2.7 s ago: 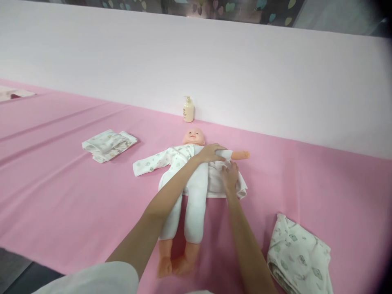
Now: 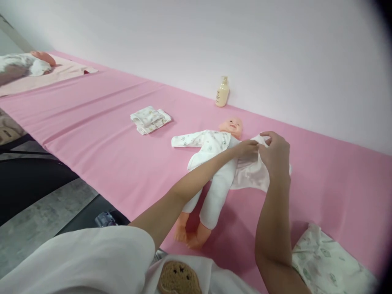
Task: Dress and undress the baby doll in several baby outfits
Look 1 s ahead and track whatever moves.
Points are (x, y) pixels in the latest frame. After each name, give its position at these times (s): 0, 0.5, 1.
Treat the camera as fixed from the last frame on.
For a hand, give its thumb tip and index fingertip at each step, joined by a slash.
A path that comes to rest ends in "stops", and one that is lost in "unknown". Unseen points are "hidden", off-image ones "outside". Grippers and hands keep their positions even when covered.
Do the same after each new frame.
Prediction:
right hand: (263, 148)/(259, 136) (234, 160)/(222, 152) (209, 182)/(198, 170)

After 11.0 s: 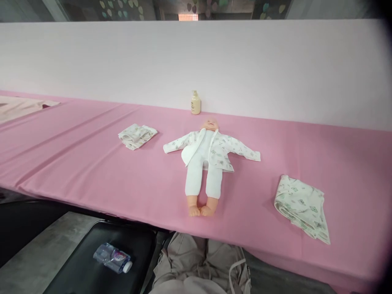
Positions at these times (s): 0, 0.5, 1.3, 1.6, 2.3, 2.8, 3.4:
clear plastic water bottle: (112, 257) (112, 257) (108, 266) (107, 267) outside outside outside
white bottle cap: (127, 266) hidden hidden hidden hidden outside outside

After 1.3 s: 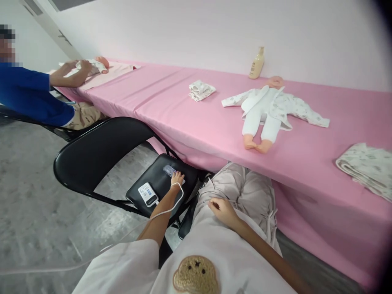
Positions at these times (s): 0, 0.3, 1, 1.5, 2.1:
clear plastic water bottle: (172, 173) (172, 173) (188, 176) (214, 182) (238, 182)
white bottle cap: hidden hidden hidden (203, 161) (237, 161)
right hand: (210, 202)/(214, 210) (213, 200)/(216, 207) (218, 190)/(219, 197) (211, 204)/(222, 175) (239, 203)/(249, 177)

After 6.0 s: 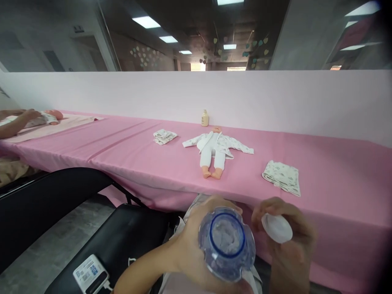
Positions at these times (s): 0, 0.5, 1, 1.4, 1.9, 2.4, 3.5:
clear plastic water bottle: hidden (217, 210) (209, 220) (204, 221) (196, 210) (194, 224) (125, 239)
white bottle cap: (277, 228) (226, 190) (212, 207) (210, 212) hidden hidden (147, 235)
right hand: (293, 254)/(269, 217) (213, 196)/(217, 188) (208, 219)/(199, 210) (212, 220)/(201, 208) (216, 189)/(219, 205) (203, 192)/(200, 198) (217, 231)/(216, 236)

